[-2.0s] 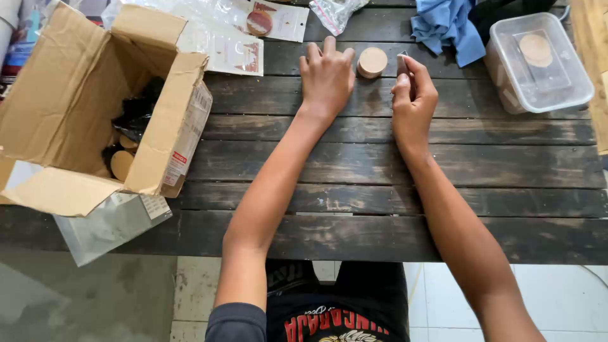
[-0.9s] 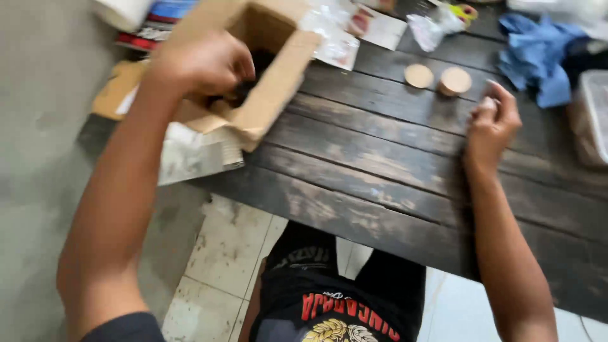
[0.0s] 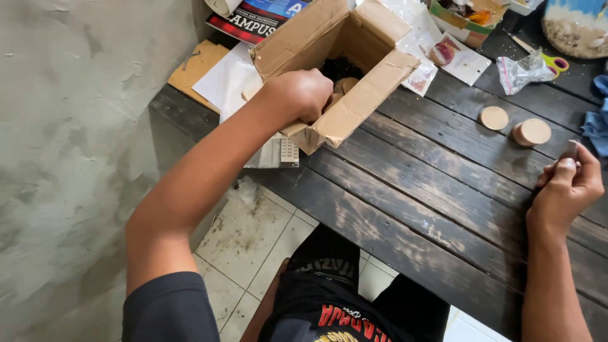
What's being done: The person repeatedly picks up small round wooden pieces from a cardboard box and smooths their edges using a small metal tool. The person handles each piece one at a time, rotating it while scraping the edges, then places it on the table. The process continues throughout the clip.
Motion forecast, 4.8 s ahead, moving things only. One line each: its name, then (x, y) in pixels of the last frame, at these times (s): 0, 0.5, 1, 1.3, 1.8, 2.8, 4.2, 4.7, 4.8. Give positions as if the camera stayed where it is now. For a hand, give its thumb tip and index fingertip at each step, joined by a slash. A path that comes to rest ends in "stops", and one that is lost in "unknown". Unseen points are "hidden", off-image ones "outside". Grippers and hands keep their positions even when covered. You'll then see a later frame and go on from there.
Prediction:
stack of round wooden discs: hidden hidden hidden (323, 114) (322, 84) (418, 198) hidden (393, 160) (392, 158)
left hand: (312, 111)/(319, 114) (309, 125)/(315, 125) (314, 129)/(311, 129) (312, 129)/(312, 124) (312, 101)/(314, 76) (420, 216)/(426, 193) (399, 171)/(395, 161) (394, 169)/(397, 153) (395, 180)/(402, 147)

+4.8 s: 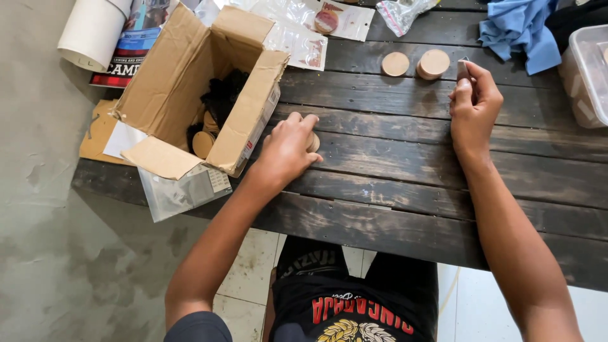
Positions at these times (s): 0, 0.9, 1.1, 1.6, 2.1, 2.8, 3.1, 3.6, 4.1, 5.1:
small metal blade tool: (463, 70) (462, 70) (465, 70) (445, 66) (422, 82) (419, 84) (417, 84) (415, 85) (414, 86) (405, 89)
round wooden disc: hidden (379, 151) (408, 121) (395, 101) (395, 102) (398, 104) (402, 105) (402, 103) (399, 103) (397, 106)
left hand: (320, 160)/(313, 128) (389, 166)/(386, 137) (421, 134)/(407, 108) (392, 94)/(383, 93) (386, 97)/(387, 85) (402, 114)/(396, 87) (404, 113)/(398, 95) (404, 110)/(393, 100) (402, 113)/(393, 101) (398, 113)/(392, 108)
right hand: (465, 80)/(461, 66) (465, 77)/(460, 65) (467, 79)/(464, 65) (446, 85)/(443, 66) (426, 97)/(419, 79) (423, 98)/(415, 82) (422, 100)/(413, 83) (420, 101)/(410, 86) (419, 100)/(410, 86) (409, 103)/(401, 88)

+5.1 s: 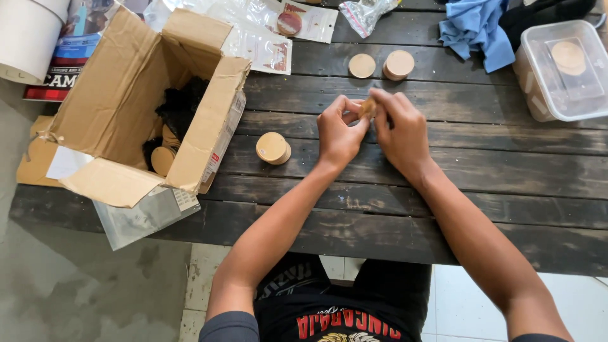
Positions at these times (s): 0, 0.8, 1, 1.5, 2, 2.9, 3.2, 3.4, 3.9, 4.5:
small metal blade tool: (373, 91) (377, 91) (373, 93) (385, 85) (377, 89) (377, 87) (383, 85) (391, 80) (370, 96) (381, 86)
left hand: (368, 115)/(362, 110) (368, 114)/(360, 111) (370, 114)/(362, 112) (371, 110)/(361, 108) (371, 108)/(362, 116) (371, 111)/(360, 119) (371, 113)/(367, 106) (370, 111)/(351, 86) (368, 109)/(362, 113) (368, 110)/(360, 115)
right hand: (378, 105)/(369, 91) (380, 105)/(371, 91) (374, 111)/(366, 97) (386, 102)/(377, 87) (381, 104)/(370, 90) (379, 103)/(370, 90) (383, 101)/(373, 87) (393, 98)/(383, 82) (374, 110)/(362, 96) (383, 103)/(372, 88)

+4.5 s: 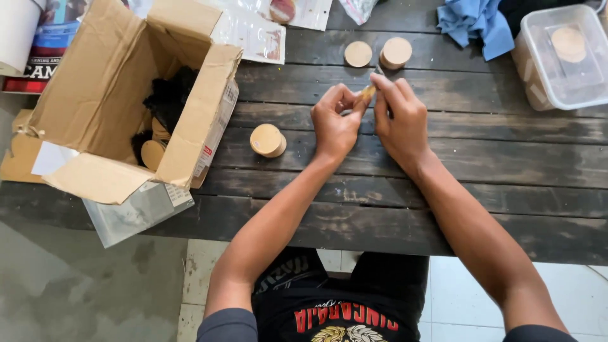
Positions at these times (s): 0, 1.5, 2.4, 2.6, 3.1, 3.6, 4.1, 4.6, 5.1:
small metal blade tool: (378, 73) (375, 76) (378, 75) (376, 73) (377, 74) (392, 68) (376, 73) (375, 71) (384, 68)
left hand: (365, 99)/(356, 103) (367, 101)/(367, 104) (371, 93)/(368, 88) (368, 94)/(364, 96) (365, 94)/(362, 100) (371, 91)/(358, 92) (366, 93)/(357, 104) (365, 94)/(357, 99) (367, 89)/(366, 79)
right hand: (380, 91)/(369, 75) (378, 95)/(367, 80) (382, 94)/(371, 79) (378, 92)/(367, 79) (380, 90)/(368, 78) (397, 82)/(389, 67) (381, 90)/(372, 77) (380, 87)/(368, 75) (389, 86)/(377, 70)

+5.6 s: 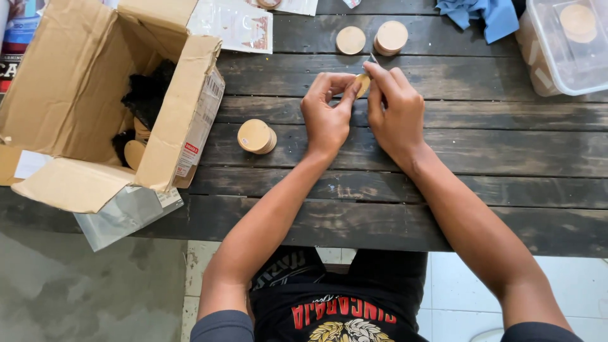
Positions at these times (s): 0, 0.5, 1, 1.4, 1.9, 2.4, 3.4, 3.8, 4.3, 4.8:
small metal blade tool: (372, 59) (372, 60) (382, 55) (361, 65) (382, 54) (362, 64) (385, 53) (370, 57) (380, 57) (368, 61)
left hand: (360, 82)/(356, 82) (358, 82)/(354, 83) (356, 79)/(344, 84) (355, 81)/(347, 83) (353, 80)/(340, 56) (359, 80)/(354, 83) (364, 83)/(355, 89) (362, 84)/(345, 93) (362, 85)/(347, 92) (363, 84)/(359, 81)
right hand: (374, 81)/(367, 65) (373, 81)/(366, 65) (387, 74)/(378, 57) (364, 86)/(352, 70) (386, 73)/(379, 55) (370, 86)/(358, 70) (389, 70)/(380, 54) (375, 79)/(365, 60) (383, 73)/(375, 58) (377, 81)/(365, 64)

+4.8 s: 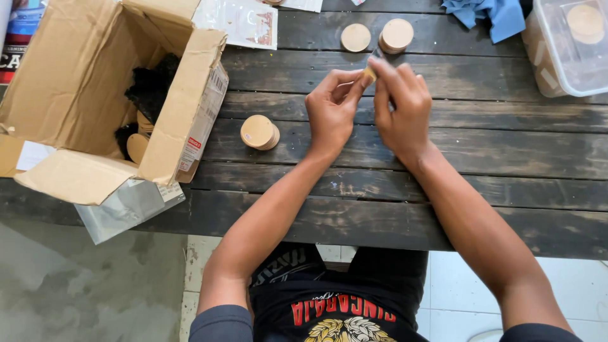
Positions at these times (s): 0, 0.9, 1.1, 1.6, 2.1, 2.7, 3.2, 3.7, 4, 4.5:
small metal blade tool: (374, 58) (393, 48) (376, 54) (374, 54) (386, 50) (394, 47) (405, 48) (434, 40) stops
round wooden disc: (368, 74) (369, 70) (363, 68) (366, 74) (369, 73) (369, 73) (362, 72) (361, 71) (354, 59) (360, 35)
left hand: (368, 81)/(365, 78) (365, 77)/(362, 69) (364, 80)/(357, 84) (368, 82)/(359, 89) (369, 78)/(357, 82) (367, 77)/(358, 78) (358, 72)/(357, 57) (375, 80)/(361, 53) (360, 72)/(350, 41) (369, 44)/(354, 30)
right hand: (382, 78)/(371, 61) (395, 68)/(388, 50) (382, 77)/(372, 58) (381, 76)/(370, 58) (390, 71)/(381, 54) (398, 63)/(389, 47) (408, 61)/(405, 33) (437, 51)/(437, 24) stops

